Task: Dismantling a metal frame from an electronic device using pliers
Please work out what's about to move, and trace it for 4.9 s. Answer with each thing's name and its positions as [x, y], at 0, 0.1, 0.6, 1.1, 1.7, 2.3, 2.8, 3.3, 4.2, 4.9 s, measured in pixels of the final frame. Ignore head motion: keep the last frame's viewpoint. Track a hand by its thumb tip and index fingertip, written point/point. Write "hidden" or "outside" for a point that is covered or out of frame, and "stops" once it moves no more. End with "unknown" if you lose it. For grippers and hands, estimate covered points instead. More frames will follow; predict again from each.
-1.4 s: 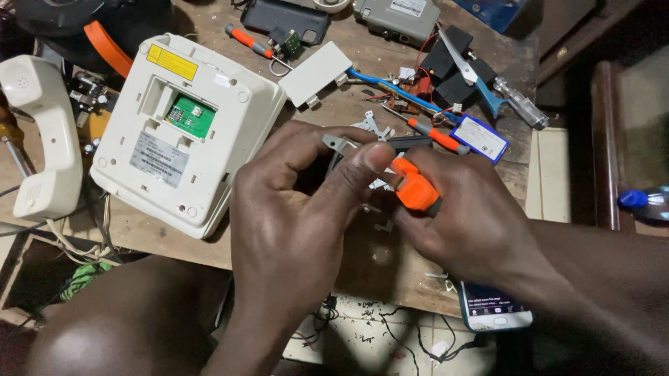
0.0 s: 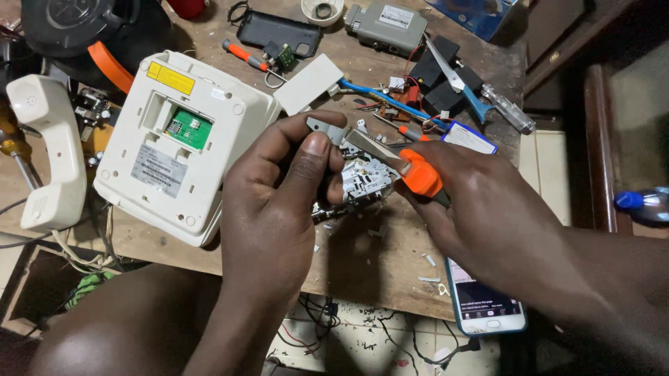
orange-handled pliers: [410, 169] [410, 169] [413, 171] [416, 173] [413, 176] [400, 190] [392, 216] [385, 233] [380, 207] [372, 226]
small grey metal bracket strip: [330, 134] [331, 133] [333, 139] [339, 140] [333, 143] [292, 125] [339, 148] [296, 160] [290, 157] [268, 181]
left hand: [321, 137]/[341, 120] [324, 137]/[346, 123] [326, 142]/[346, 139] [335, 149]/[355, 126] [336, 151]/[352, 170] [294, 136]/[298, 99] [317, 140]/[343, 133] [272, 116]/[273, 75] [260, 123]/[272, 119] [191, 123]/[253, 159]
right hand: [415, 195]/[396, 155] [424, 193]/[398, 154] [427, 198]/[402, 168] [428, 195]/[411, 179] [432, 199]/[414, 183] [382, 217]/[369, 244] [374, 257]/[371, 295] [372, 260]/[378, 245] [362, 229]/[368, 219] [343, 245]/[356, 234]

